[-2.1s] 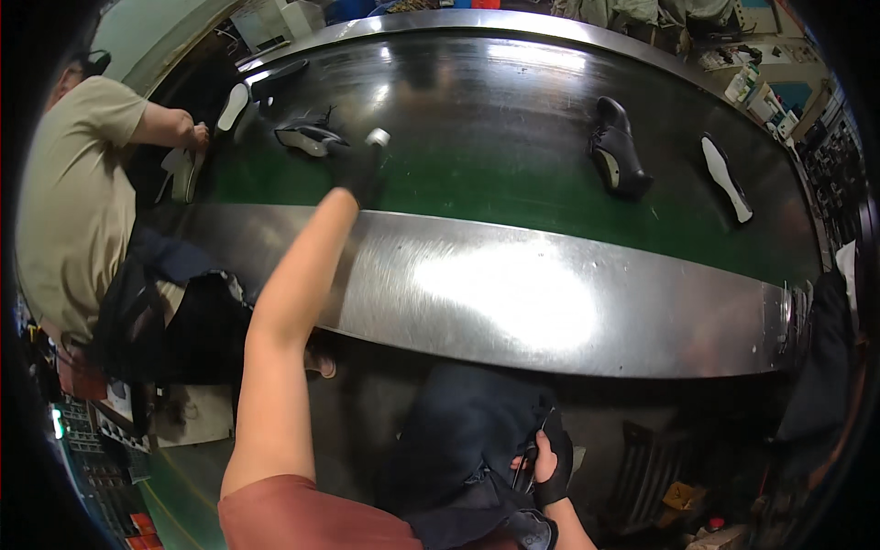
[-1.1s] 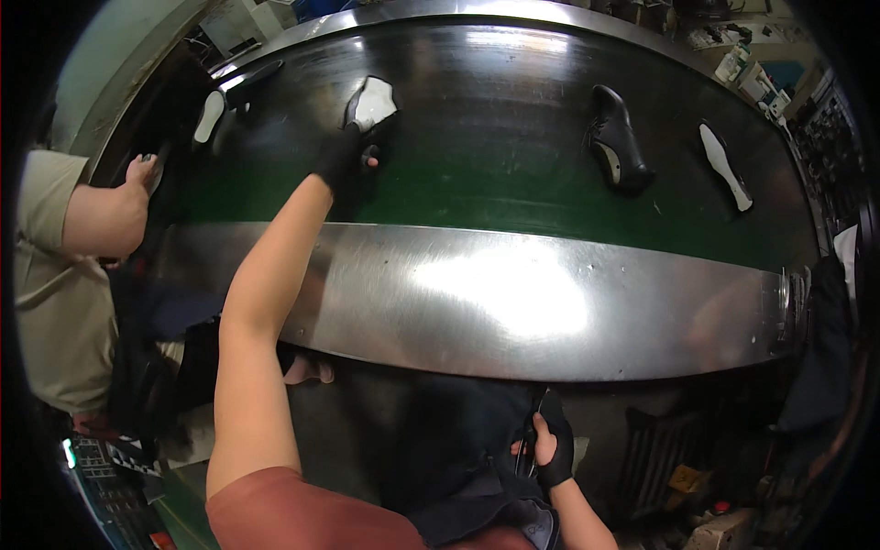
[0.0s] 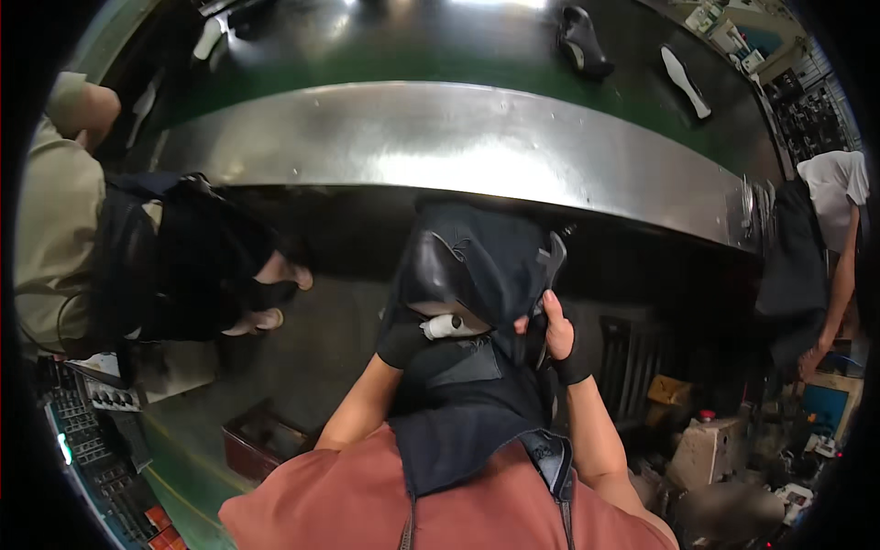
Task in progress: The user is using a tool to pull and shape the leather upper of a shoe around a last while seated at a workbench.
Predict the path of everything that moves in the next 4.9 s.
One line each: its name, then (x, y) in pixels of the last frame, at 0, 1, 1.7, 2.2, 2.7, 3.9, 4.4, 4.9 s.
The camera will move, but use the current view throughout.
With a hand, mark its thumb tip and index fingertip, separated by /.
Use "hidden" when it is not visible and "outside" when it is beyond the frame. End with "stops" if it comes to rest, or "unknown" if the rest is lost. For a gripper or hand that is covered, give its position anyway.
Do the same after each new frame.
metal lasting pliers: (550, 275) (493, 295) (509, 297) (522, 299) (524, 284) (513, 323) (513, 335) (458, 414)
black leather shoe on last: (443, 282) (491, 274) (484, 348) (492, 281) (491, 295) stops
left hand: (455, 324)/(446, 280) (481, 202)/(505, 226) (478, 357)/(487, 305) (468, 279)/(473, 258) (481, 326)/(455, 284) (486, 352)/(454, 298) (485, 336)/(469, 311) (488, 363)/(479, 316)
right hand: (548, 292)/(518, 322) (494, 305)/(479, 328) (492, 424)/(506, 401) (519, 306)/(502, 329) (536, 299)/(532, 317) (520, 334)/(530, 335) (529, 356)/(539, 359) (477, 408)/(493, 386)

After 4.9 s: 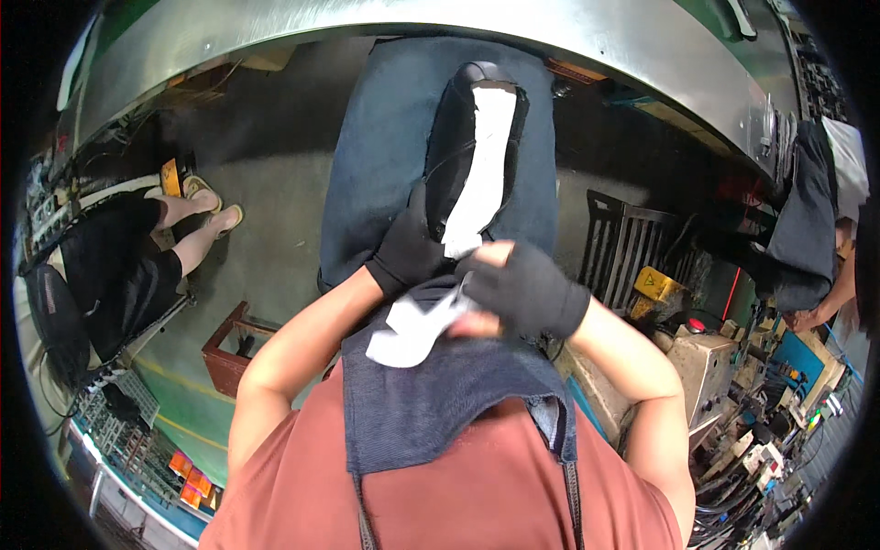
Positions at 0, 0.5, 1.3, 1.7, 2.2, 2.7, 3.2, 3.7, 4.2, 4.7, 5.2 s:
metal lasting pliers: (429, 324) (453, 281) (524, 213) (487, 184) (490, 195) (499, 201) (491, 162) (466, 188) (502, 173) (433, 232) (471, 167)
black leather shoe on last: (476, 158) (481, 160) (476, 135) (470, 128) (455, 117) (466, 137) (472, 123) (469, 134) (470, 138) (472, 129) (463, 134)
left hand: (466, 247)/(455, 186) (467, 257)/(442, 187) (461, 206)/(421, 143) (459, 205)/(418, 141) (447, 152)/(415, 115) (430, 137)/(455, 144) (447, 133)/(438, 112) (470, 194)/(444, 112) (430, 130)/(448, 144) (477, 151)/(473, 126) (460, 186)/(459, 143)
right hand: (453, 318)/(474, 284) (478, 307)/(509, 289) (539, 241)/(550, 248) (511, 200)/(533, 178) (521, 215)/(557, 205) (523, 231)/(532, 229) (514, 192)/(533, 185) (491, 212)/(517, 198) (524, 194)/(536, 218) (486, 255)/(517, 232) (490, 204)/(519, 191)

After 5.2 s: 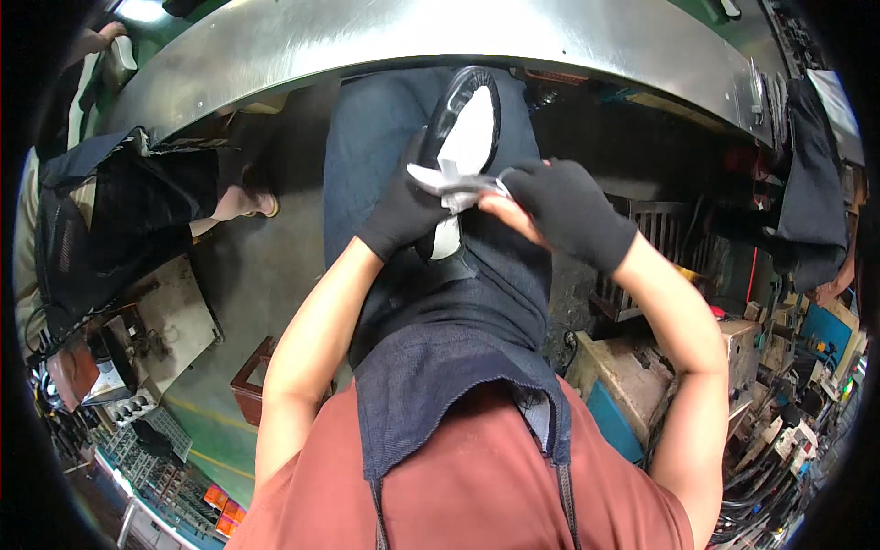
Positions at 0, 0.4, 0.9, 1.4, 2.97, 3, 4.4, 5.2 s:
metal lasting pliers: (461, 184) (536, 219) (542, 226) (535, 224) (544, 221) (542, 218) (509, 203) (457, 185)
black leather shoe on last: (461, 154) (457, 159) (453, 155) outside outside stops
black leather shoe on last: hidden hidden outside outside outside outside (384, 152) (385, 209)
left hand: (458, 204)/(453, 164) (442, 149)/(447, 139) (472, 199)/(452, 146) outside outside outside (436, 122)/(433, 91) (412, 96)/(450, 114)
right hand: (481, 217)/(511, 202) (541, 235)/(535, 258) (543, 244)/(529, 265) (535, 244)/(525, 267) (538, 243)/(538, 223) (539, 244)/(540, 220) (510, 229)/(503, 230) (467, 207)/(456, 246)

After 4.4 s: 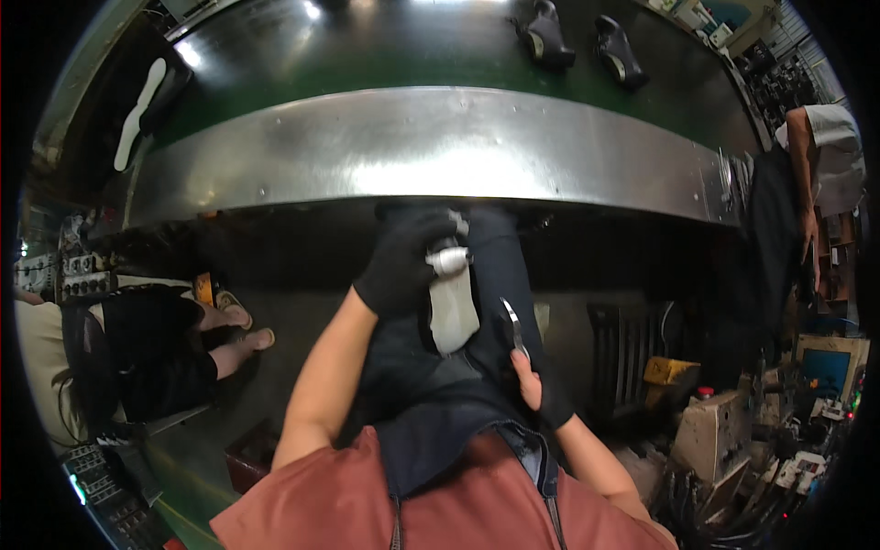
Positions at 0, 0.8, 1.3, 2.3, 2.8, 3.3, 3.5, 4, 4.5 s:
metal lasting pliers: (514, 330) (477, 314) (468, 395) (493, 284) (492, 309) (503, 314) (520, 300) (502, 350) (491, 353)
black leather shoe on last: (451, 291) (461, 332) (457, 350) (465, 302) (465, 310) (477, 294) (474, 295) (459, 311) (464, 306)
left hand: (463, 260)/(462, 233) (452, 240)/(477, 255) (425, 332)/(466, 305) (460, 300)/(439, 264) (446, 335)/(434, 296) (470, 292)/(449, 260) (476, 291)/(446, 255) (451, 382)/(424, 333) (472, 369)/(451, 323)
right hand: (515, 353)/(508, 353) (484, 333)/(472, 365) (462, 403)/(471, 392) (498, 289)/(485, 320) (506, 319)/(524, 326) (518, 321)/(529, 335) (540, 309)/(570, 306) (514, 364)/(526, 368) (501, 364)/(524, 361)

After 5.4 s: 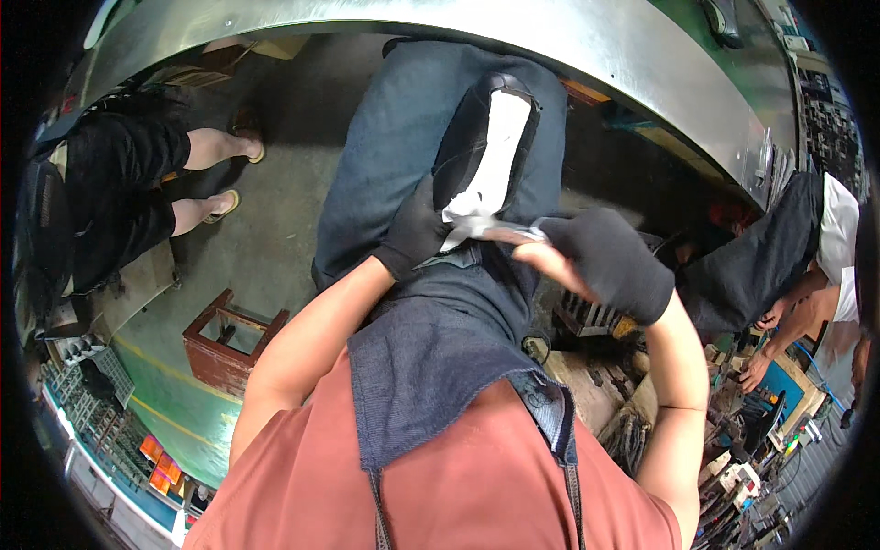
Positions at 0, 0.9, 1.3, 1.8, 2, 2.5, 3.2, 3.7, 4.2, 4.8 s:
metal lasting pliers: (495, 230) (461, 276) (580, 253) (492, 211) (495, 201) (500, 207) (502, 164) (535, 182) (421, 266) (531, 219)
black leather shoe on last: (487, 158) (496, 161) (414, 161) (501, 151) (488, 146) (460, 130) (483, 142) (481, 137) (486, 134) (477, 144)
left hand: (469, 221)/(443, 177) (460, 242)/(432, 167) (430, 164)/(399, 82) (470, 237)/(444, 171) (471, 223)/(447, 160) (451, 172)/(414, 126) (445, 134)/(463, 146) (481, 133)/(468, 99) (497, 191)/(470, 106) (482, 133)/(472, 110)
right hand: (523, 259)/(545, 247) (480, 296)/(502, 278) (570, 281)/(574, 296) (509, 233)/(533, 238) (522, 220)/(548, 213) (528, 235)/(554, 227) (523, 193)/(541, 218) (553, 201)/(572, 203) (460, 284)/(489, 243) (528, 241)/(513, 256)

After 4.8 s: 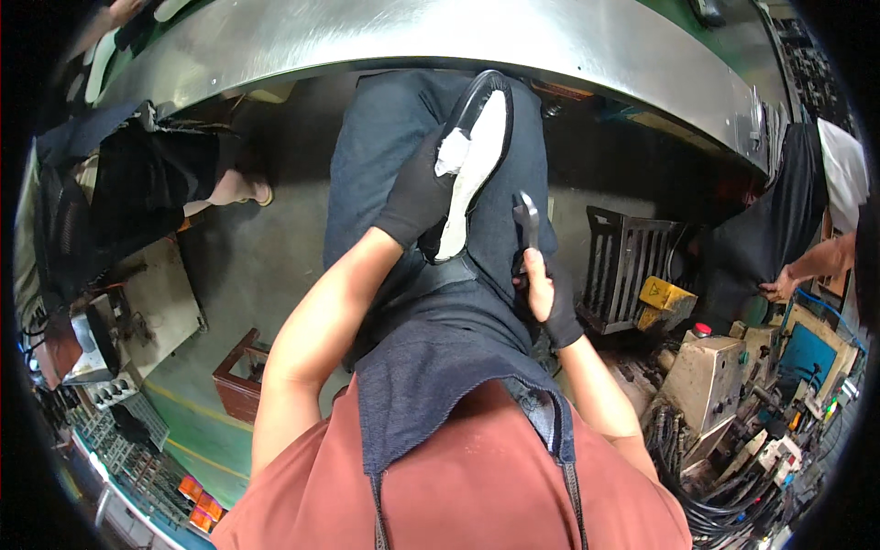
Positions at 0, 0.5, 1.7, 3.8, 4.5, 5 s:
metal lasting pliers: (528, 227) (482, 189) (532, 204) (523, 189) (509, 190) (452, 192)
black leather shoe on last: (470, 162) (472, 164) outside stops
black leather shoe on last: hidden hidden outside outside (398, 188) (397, 204)
left hand: (463, 153)/(452, 133) (475, 219)/(457, 152) (479, 123)/(494, 93) outside (406, 103)/(430, 85) (395, 95)/(453, 108)
right hand: (528, 248)/(517, 265) (508, 216)/(522, 216) (548, 206)/(511, 236) (534, 191)/(496, 228) (510, 213)/(489, 243) (461, 215)/(443, 250)

